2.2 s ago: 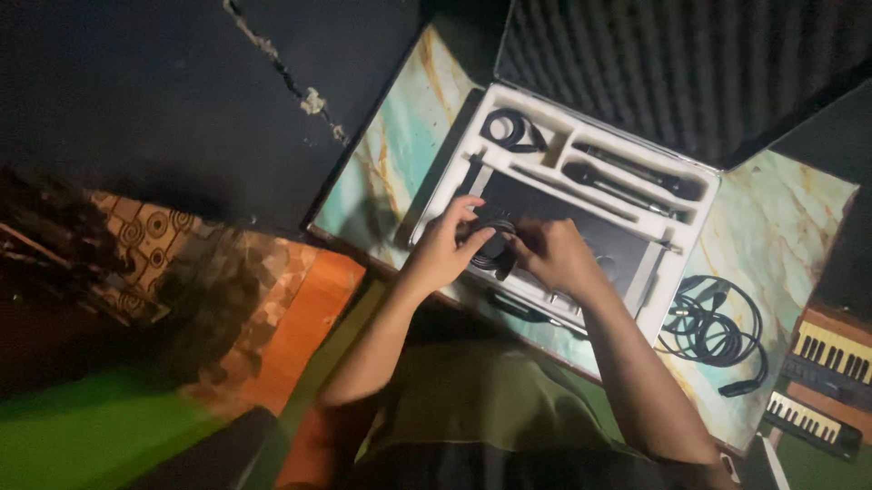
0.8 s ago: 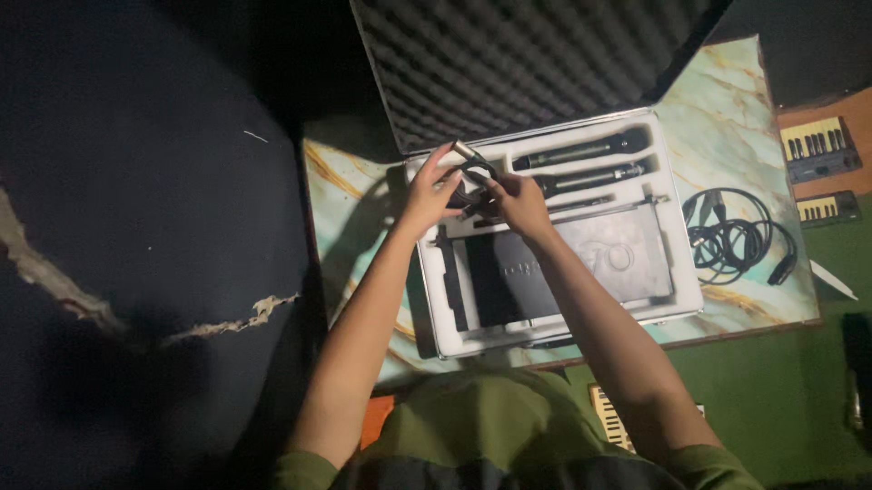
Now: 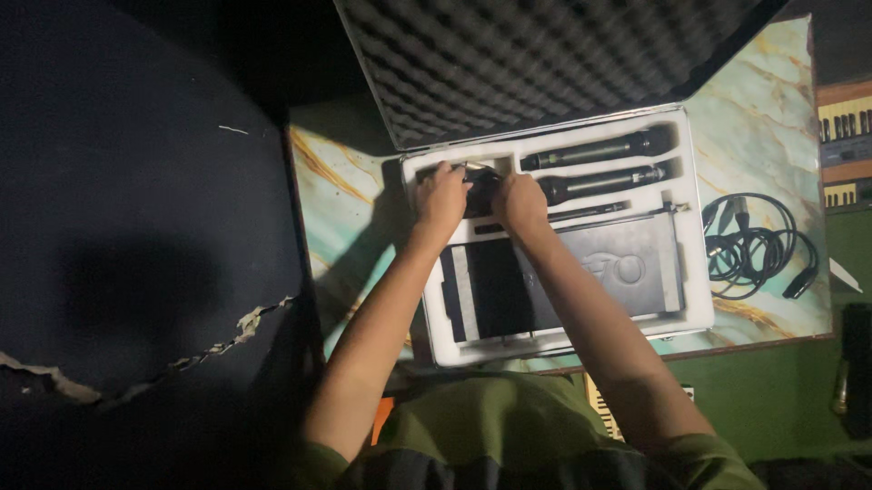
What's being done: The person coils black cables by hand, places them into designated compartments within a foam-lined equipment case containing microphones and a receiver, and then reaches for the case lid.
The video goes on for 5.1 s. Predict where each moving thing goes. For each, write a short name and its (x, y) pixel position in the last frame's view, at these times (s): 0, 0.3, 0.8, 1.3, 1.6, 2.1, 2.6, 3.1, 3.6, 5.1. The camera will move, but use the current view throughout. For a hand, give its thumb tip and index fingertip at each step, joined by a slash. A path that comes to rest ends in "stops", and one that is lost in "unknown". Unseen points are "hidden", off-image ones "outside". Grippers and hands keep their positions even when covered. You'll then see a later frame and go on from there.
coiled black cable with silver plug: (481, 188) (482, 187) (485, 183) (502, 160) stops
left hand: (470, 184)/(464, 176) (476, 180)/(466, 168) (477, 180)/(471, 180) (451, 279)/(443, 246) (450, 459)/(438, 405) outside outside outside outside outside
right hand: (502, 186)/(507, 194) (498, 189)/(503, 178) (503, 196)/(502, 185) (539, 265)/(546, 234) (611, 391)/(617, 347) outside outside outside outside outside

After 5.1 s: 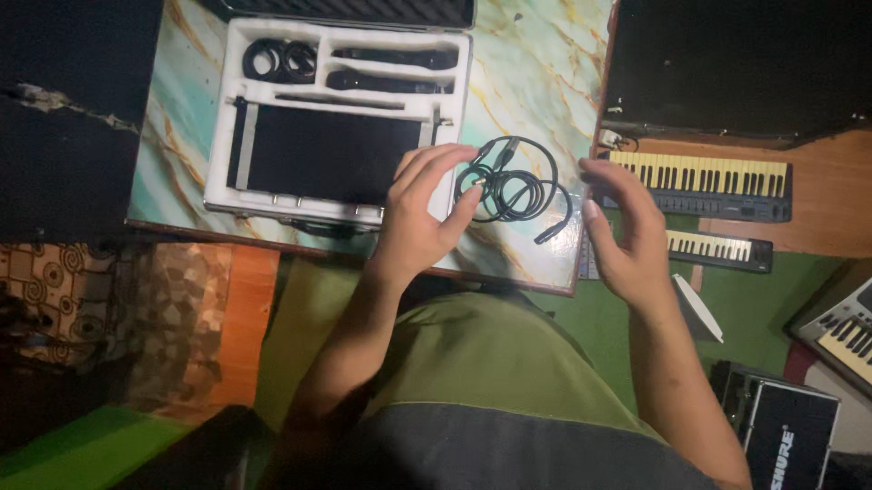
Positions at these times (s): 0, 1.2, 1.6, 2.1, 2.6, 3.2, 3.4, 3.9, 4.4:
long black microphone cable: (515, 182) (533, 176) (546, 156) (562, 148) (585, 139) (548, 148) (541, 151) (599, 118) (557, 130)
left hand: (472, 191)/(466, 157) (491, 180)/(490, 171) (488, 159)/(489, 150) (493, 144)/(515, 119) (509, 110)/(535, 56) (568, 96)/(589, 49) (567, 101)/(573, 36) (548, 161)/(518, 98) (566, 182)/(574, 134)
right hand: (589, 208)/(590, 170) (580, 188)/(584, 172) (659, 160)/(650, 151) (698, 162)/(686, 149) (722, 171)/(704, 164) (549, 200)/(560, 173) (561, 184)/(566, 175) (625, 149)/(613, 150) (603, 161)/(586, 148)

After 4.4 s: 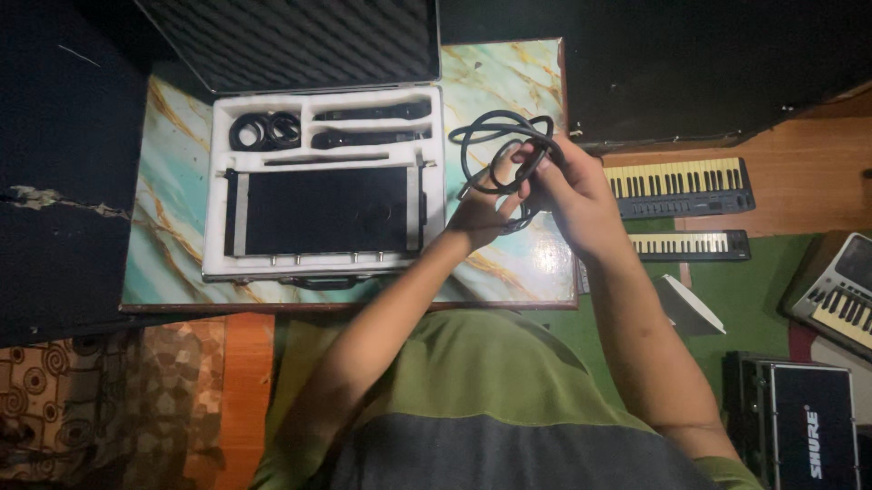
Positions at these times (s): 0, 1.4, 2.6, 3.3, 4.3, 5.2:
long black microphone cable: (504, 152) (495, 160) (526, 179) (514, 182) (477, 185) (493, 188)
left hand: (520, 196)/(518, 152) (505, 158)/(512, 134) (527, 213)/(528, 235) (490, 208)/(474, 182) (411, 147)/(425, 157) (462, 150)/(469, 172)
right hand: (536, 164)/(519, 156) (526, 177)/(519, 188) (554, 163)/(537, 168) (553, 173)/(542, 205) (524, 197)/(514, 209) (522, 177)/(532, 125)

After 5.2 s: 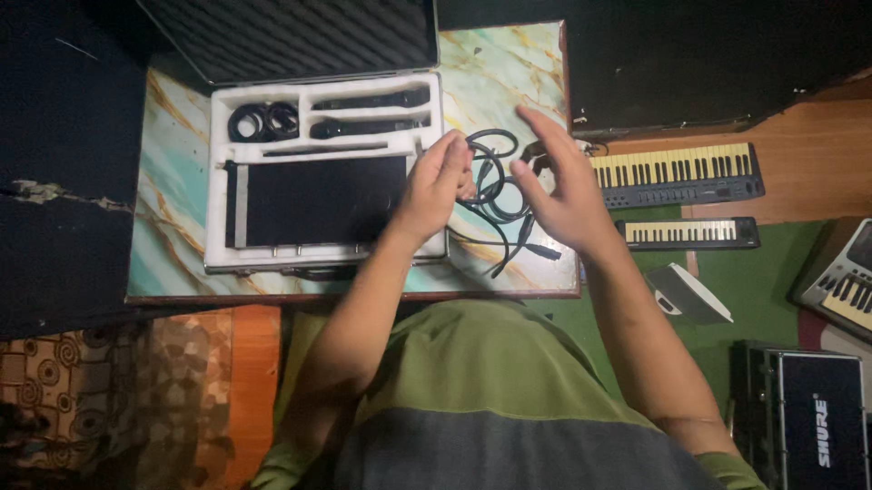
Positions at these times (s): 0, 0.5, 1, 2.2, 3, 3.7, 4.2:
long black microphone cable: (490, 180) (502, 186) (505, 187) (514, 184) (511, 180) (508, 183) (504, 190)
left hand: (459, 142)/(466, 165) (472, 139)/(488, 157) (474, 140)/(491, 156) (509, 172)/(512, 221) (498, 165)/(510, 168) (499, 178)/(508, 163) (488, 164)/(499, 174)
right hand: (518, 167)/(526, 114) (514, 181)/(517, 156) (542, 162)/(533, 155) (540, 162)/(539, 160) (530, 170)/(531, 178) (533, 180)/(527, 187) (519, 192)/(545, 139)

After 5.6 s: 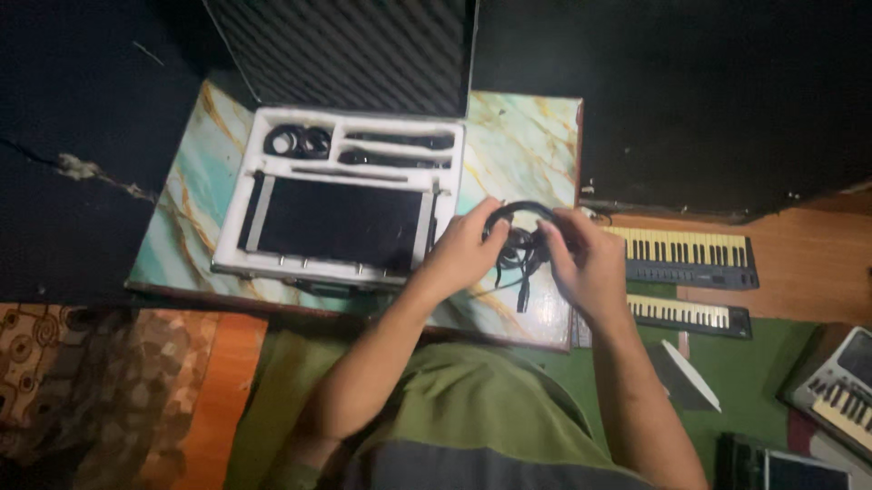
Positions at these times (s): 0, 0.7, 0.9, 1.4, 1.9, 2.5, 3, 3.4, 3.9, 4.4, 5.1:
long black microphone cable: (520, 234) (537, 223) (535, 221) (539, 213) (531, 215) (527, 228) (526, 232) (527, 238) (523, 222) (537, 195) (538, 178)
left hand: (507, 220)/(506, 210) (517, 211)/(550, 250) (514, 207)/(553, 238) (521, 210)/(516, 199) (521, 204)/(525, 202) (515, 207)/(522, 215) (520, 214)/(517, 222) (522, 234)/(521, 235) (511, 199)/(514, 209) (526, 176)/(530, 178) (519, 178)/(524, 177)
right hand: (542, 223)/(549, 211) (560, 214)/(557, 207) (559, 216)/(559, 208) (565, 211)/(561, 212) (552, 216)/(555, 218) (546, 221)/(543, 222) (534, 232)/(544, 208) (535, 246)/(543, 211) (534, 228)/(545, 214) (549, 211)/(548, 187) (557, 190)/(555, 175)

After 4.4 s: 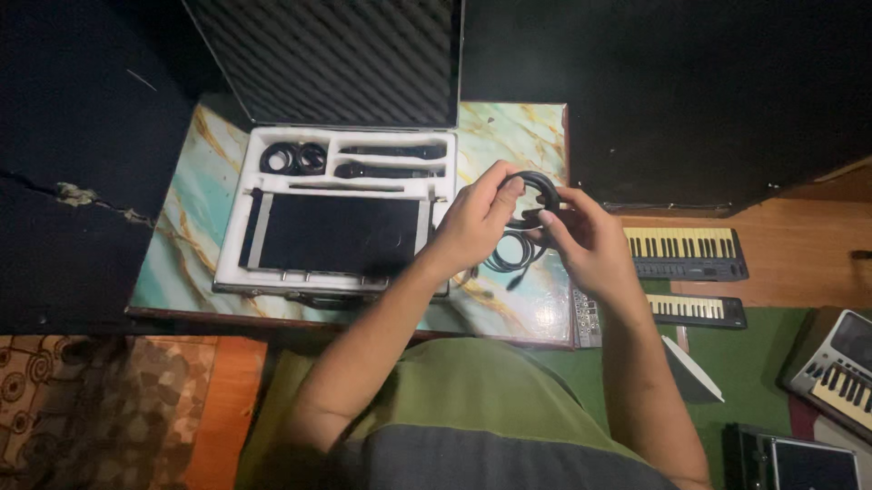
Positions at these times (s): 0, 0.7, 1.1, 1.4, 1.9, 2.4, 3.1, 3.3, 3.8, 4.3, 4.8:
long black microphone cable: (530, 201) (530, 185) (521, 175) (519, 172) (524, 177) (525, 179) (516, 196) (516, 198) (510, 203) (516, 205) (515, 208)
left hand: (519, 184)/(523, 185) (512, 186)/(516, 185) (499, 169)/(518, 175) (494, 167)/(517, 164) (503, 174)/(525, 168) (504, 177)/(522, 178) (503, 183)/(504, 182) (505, 187)/(504, 195) (501, 192)/(489, 173) (508, 194)/(504, 173) (509, 197)/(504, 173)
right hand: (543, 216)/(540, 193) (549, 195)/(547, 181) (540, 186)/(539, 174) (535, 188)/(533, 181) (540, 186)/(533, 175) (539, 190)/(533, 181) (525, 210)/(523, 211) (524, 214)/(521, 214) (516, 247)/(540, 197) (524, 249)/(530, 195) (529, 239)/(524, 216)

